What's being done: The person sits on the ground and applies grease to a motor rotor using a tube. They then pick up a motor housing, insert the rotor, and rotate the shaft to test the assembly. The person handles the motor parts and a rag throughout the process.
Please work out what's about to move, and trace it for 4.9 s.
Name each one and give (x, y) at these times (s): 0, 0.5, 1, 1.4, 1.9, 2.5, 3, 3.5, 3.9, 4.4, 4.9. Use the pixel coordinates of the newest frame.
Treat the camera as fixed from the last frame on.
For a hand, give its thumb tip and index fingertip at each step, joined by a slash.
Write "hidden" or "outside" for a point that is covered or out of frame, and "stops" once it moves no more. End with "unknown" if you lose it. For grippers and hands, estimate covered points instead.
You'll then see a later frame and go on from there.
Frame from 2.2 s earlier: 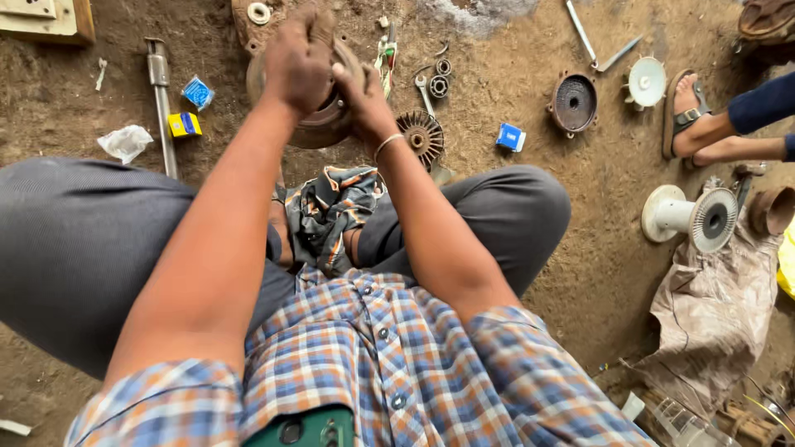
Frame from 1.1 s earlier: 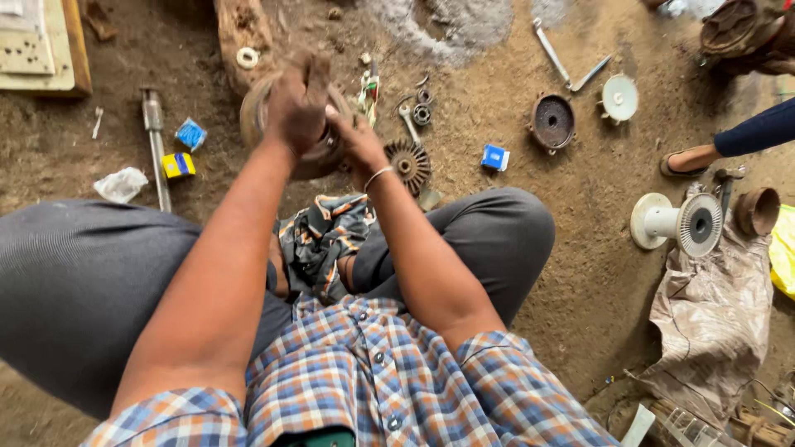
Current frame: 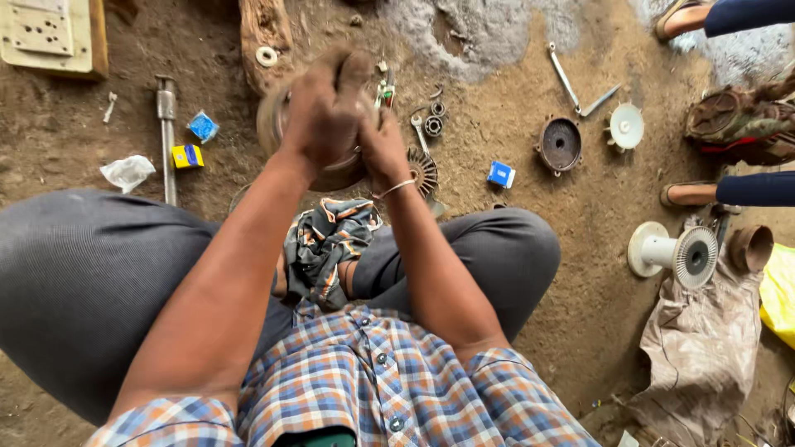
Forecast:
rusty round motor housing with shaft: (317, 134) (315, 133) (319, 116) (315, 125) (333, 130) (347, 132) (347, 135) (350, 140) (351, 141) (348, 136) (334, 127)
left hand: (361, 65)/(359, 79) (354, 83)/(347, 82) (367, 49)/(368, 59) (341, 67)/(333, 50) (329, 29)/(307, 7) outside outside outside outside outside outside
right hand: (356, 105)/(362, 105) (347, 110)/(355, 105) (366, 100)/(368, 95) (345, 108)/(362, 97) (352, 104)/(352, 107) (388, 124)/(380, 126) (388, 134)/(382, 139) (396, 133)/(387, 140) (396, 135)/(389, 144) (390, 128)/(382, 141) (362, 113)/(358, 125)

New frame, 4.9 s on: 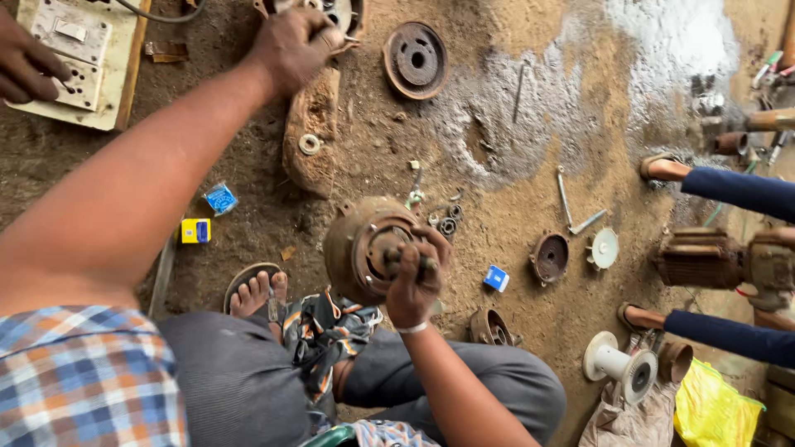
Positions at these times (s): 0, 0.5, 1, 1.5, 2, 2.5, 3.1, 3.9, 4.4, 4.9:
rusty round motor housing with shaft: (375, 251) (355, 220) (359, 217) (359, 221) (355, 219) (360, 233) (354, 242) (364, 240) (344, 243) (341, 240)
left hand: (335, 39)/(333, 34) (444, 188)/(438, 174) (413, 193)/(436, 164) (420, 226)/(448, 172) (398, 201)/(431, 161) (416, 187)/(418, 156) (328, 184)/(319, 183) (355, 221)/(345, 202) (326, 221)/(335, 209) (324, 211)/(335, 206)
right hand: (408, 247)/(399, 251) (368, 209)/(386, 195) (460, 190)/(441, 177) (425, 187)/(412, 174) (432, 185)/(416, 178) (381, 221)/(379, 205) (379, 255)/(378, 241) (418, 211)/(378, 209) (403, 203)/(363, 213) (403, 206)/(369, 221)

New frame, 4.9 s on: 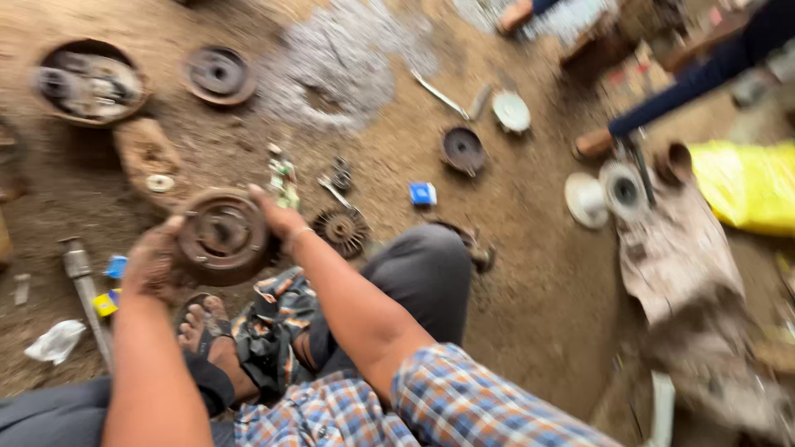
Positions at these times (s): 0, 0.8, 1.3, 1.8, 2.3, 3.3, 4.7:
rusty round motor housing with shaft: (224, 237) (239, 236) (240, 231) (238, 224) (239, 221) (238, 218) (245, 215)
left hand: (176, 220)/(196, 214) (188, 223)/(206, 224) (192, 215)/(209, 210) (189, 206)/(201, 207) (191, 204)/(195, 204) (187, 204)/(207, 202) (196, 194)/(199, 202)
right hand: (248, 180)/(255, 215) (257, 184)/(241, 218) (261, 180)/(239, 206) (253, 172)/(238, 198) (256, 169)/(241, 196) stops

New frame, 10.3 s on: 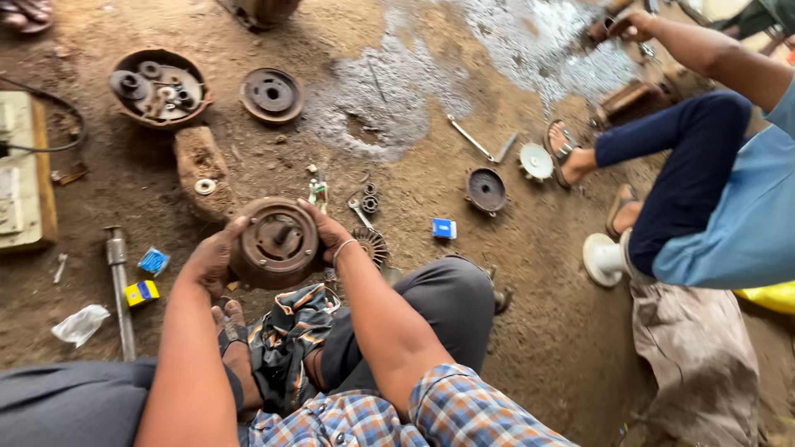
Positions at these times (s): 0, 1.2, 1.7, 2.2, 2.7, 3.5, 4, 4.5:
rusty round motor housing with shaft: (275, 242) (273, 235) (275, 233) (280, 232) (280, 230) (287, 223) (281, 223) (289, 223)
left hand: (242, 218)/(259, 228) (229, 215)/(247, 226) (236, 222)/(255, 231) (243, 225)/(252, 231) (237, 219)/(246, 218) (246, 209)/(248, 220) (241, 207)/(244, 222) (251, 205)/(253, 226)
right hand: (298, 196)/(282, 219) (295, 192)/(273, 211) (300, 189)/(281, 204) (306, 190)/(285, 207) (307, 194)/(283, 207) (313, 185)/(287, 200) (305, 187)/(284, 199) (314, 188)/(287, 201)

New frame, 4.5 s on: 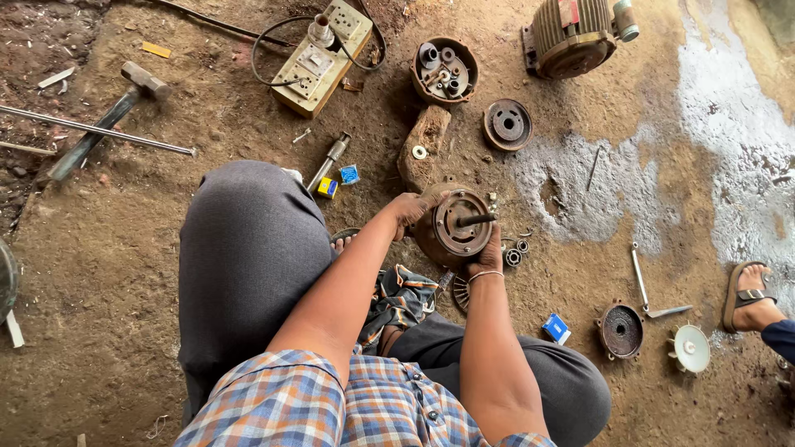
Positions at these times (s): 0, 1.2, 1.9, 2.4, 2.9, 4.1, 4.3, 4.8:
rusty round motor housing with shaft: (453, 226) (453, 225) (454, 226) (453, 226) (443, 227) (433, 224) stops
left hand: (448, 193)/(425, 207) (446, 190)/(424, 195) (449, 191)/(425, 200) (446, 196)/(425, 199) (432, 201)/(446, 201) (421, 192)/(422, 201) (428, 197)/(429, 206) (425, 191)/(428, 200)

